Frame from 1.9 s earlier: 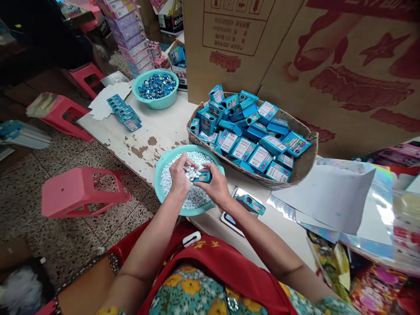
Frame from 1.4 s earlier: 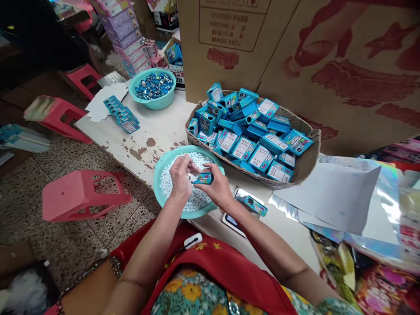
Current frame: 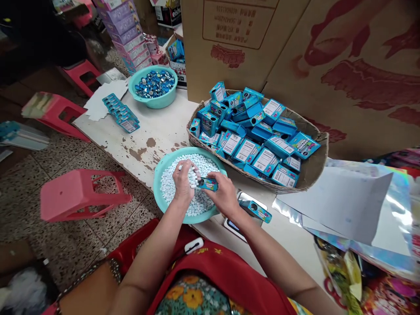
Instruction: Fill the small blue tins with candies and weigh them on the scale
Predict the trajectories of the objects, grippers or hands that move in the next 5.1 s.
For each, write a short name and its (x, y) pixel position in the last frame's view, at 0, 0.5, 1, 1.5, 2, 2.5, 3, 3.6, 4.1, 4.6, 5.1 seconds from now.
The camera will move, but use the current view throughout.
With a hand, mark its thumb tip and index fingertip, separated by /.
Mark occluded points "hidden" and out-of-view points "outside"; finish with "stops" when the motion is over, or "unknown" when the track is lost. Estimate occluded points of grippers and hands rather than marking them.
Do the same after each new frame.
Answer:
small blue tin: (256, 211) (256, 211) (256, 211) (256, 211) (256, 211) (256, 211) (260, 201) (161, 145) (160, 148) stops
small blue tin: (207, 185) (204, 180) (204, 180) (205, 179) (209, 182) (299, 206) (294, 226) (259, 209) stops
left hand: (190, 162)/(191, 167) (187, 156)/(189, 161) (185, 154)/(191, 162) (192, 153)/(197, 163) (193, 156)/(199, 168) (217, 181)/(217, 172) (257, 205)/(257, 194) (165, 147)/(157, 144) (195, 178)/(187, 172) (197, 176)/(193, 176) (190, 170)/(192, 170)
right hand: (205, 188)/(207, 177) (197, 187)/(201, 174) (198, 184)/(202, 173) (202, 183)/(204, 174) (206, 186)/(212, 175) (295, 213)/(312, 203) (290, 226)/(302, 221) (235, 212)/(229, 207) (238, 205)/(234, 203) (246, 156)/(251, 147) (288, 154)/(289, 148)

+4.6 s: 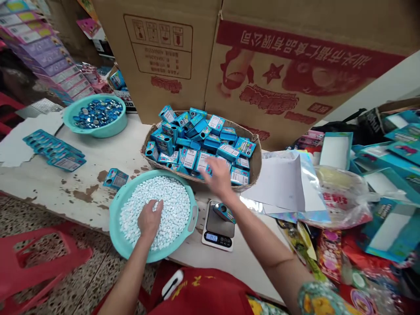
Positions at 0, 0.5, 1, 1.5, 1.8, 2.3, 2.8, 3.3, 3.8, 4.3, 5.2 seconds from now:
small blue tin: (228, 152) (231, 155) (186, 214) (171, 211) (167, 210) (165, 213) (164, 211) (162, 211) (177, 203) (170, 206) (158, 208)
handful of white candies: hidden (149, 210) (153, 206) (141, 209) (131, 211) (142, 211) (144, 210) hidden hidden hidden hidden
left hand: (161, 202)/(158, 203) (151, 199)/(154, 198) (152, 194)/(155, 195) unknown
right hand: (199, 171)/(202, 162) (231, 161)/(231, 155) (182, 210)/(180, 200) (156, 219)/(168, 201) (160, 217)/(166, 203) (161, 219)/(162, 207) (160, 220)/(163, 207) (159, 219)/(162, 206) (175, 211)/(178, 197) (170, 212)/(173, 202) (158, 214)/(159, 204)

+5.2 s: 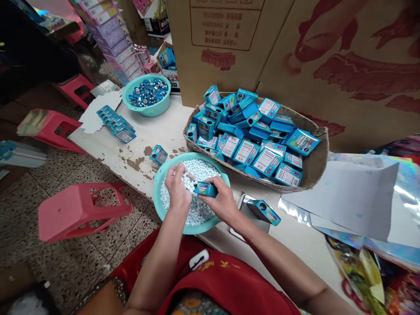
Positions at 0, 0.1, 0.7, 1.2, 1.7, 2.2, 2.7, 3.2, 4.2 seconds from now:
small blue tin: (264, 212) (264, 212) (264, 212) (264, 212) (264, 212) (264, 212) (264, 212) (262, 207) (226, 198)
small blue tin: (205, 189) (205, 189) (205, 191) (216, 202) (233, 215) (348, 236) (331, 237) (337, 246) (337, 246)
left hand: (183, 164)/(182, 169) (182, 163)/(181, 170) (184, 162)/(186, 170) (188, 165)/(187, 177) (188, 167)/(189, 178) (203, 181)/(204, 187) (209, 174)/(212, 182) (216, 170)/(218, 183) (216, 168)/(215, 181)
right hand: (201, 194)/(203, 185) (202, 194)/(203, 185) (204, 196)/(203, 187) (205, 202)/(206, 193) (216, 214)/(219, 202) (330, 232)/(343, 225) (320, 239)/(332, 239) (268, 212)/(273, 204) (228, 204)/(232, 198)

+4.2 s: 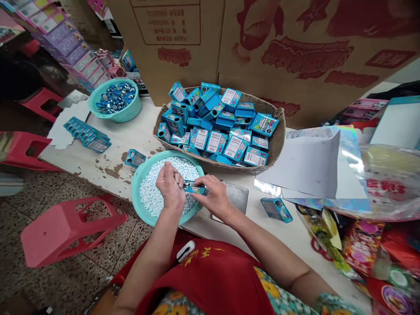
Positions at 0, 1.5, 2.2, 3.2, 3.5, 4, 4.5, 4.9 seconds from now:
small blue tin: (194, 188) (237, 195) (233, 195) (147, 168) (122, 161) stops
small blue tin: (276, 209) (276, 209) (276, 209) (242, 196) (232, 194) (235, 191) (177, 188) (171, 187)
left hand: (169, 161)/(173, 174) (178, 182)/(177, 182) (201, 194)/(201, 182) unknown
right hand: (191, 193)/(193, 187) (260, 199)/(261, 195) (233, 203)/(235, 193) (240, 202)/(250, 195) (237, 199)/(245, 186) (230, 195)/(236, 188) (173, 193)/(173, 183) (169, 193)/(171, 183)

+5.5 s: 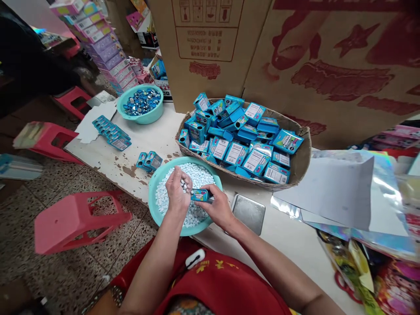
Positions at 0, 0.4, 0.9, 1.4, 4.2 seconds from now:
small blue tin: (199, 195) (245, 208) (256, 213) stops
small blue tin: (255, 162) (255, 162) (255, 162) (291, 152) (188, 200)
left hand: (177, 166)/(182, 178) (192, 187)/(185, 180) (202, 189)/(195, 184) (188, 183)/(187, 182) (165, 170)/(169, 178)
right hand: (196, 200)/(200, 191) (250, 216)/(256, 205) (265, 181)/(270, 166) (289, 153)/(288, 141) (175, 206)/(184, 199)

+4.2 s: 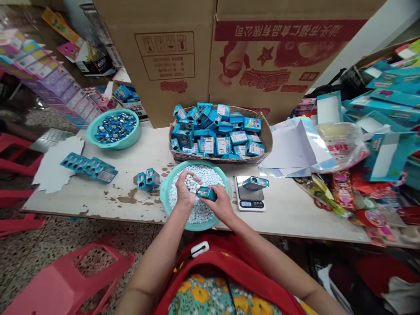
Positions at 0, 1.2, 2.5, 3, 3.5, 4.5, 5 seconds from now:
small blue tin: (206, 192) (210, 186) (215, 188) (207, 189) (209, 184) (212, 184) (233, 184)
left hand: (185, 170)/(190, 176) (196, 163)/(199, 169) (196, 177)/(195, 183) (193, 165)/(193, 171) (192, 161)/(195, 171) (201, 160)/(201, 169) (203, 155)/(202, 163)
right hand: (202, 198)/(206, 189) (208, 191)/(209, 182) (214, 195)/(218, 188) (205, 193)/(206, 186) (206, 190)/(207, 182) (211, 188)/(212, 181) (232, 192)/(236, 183)

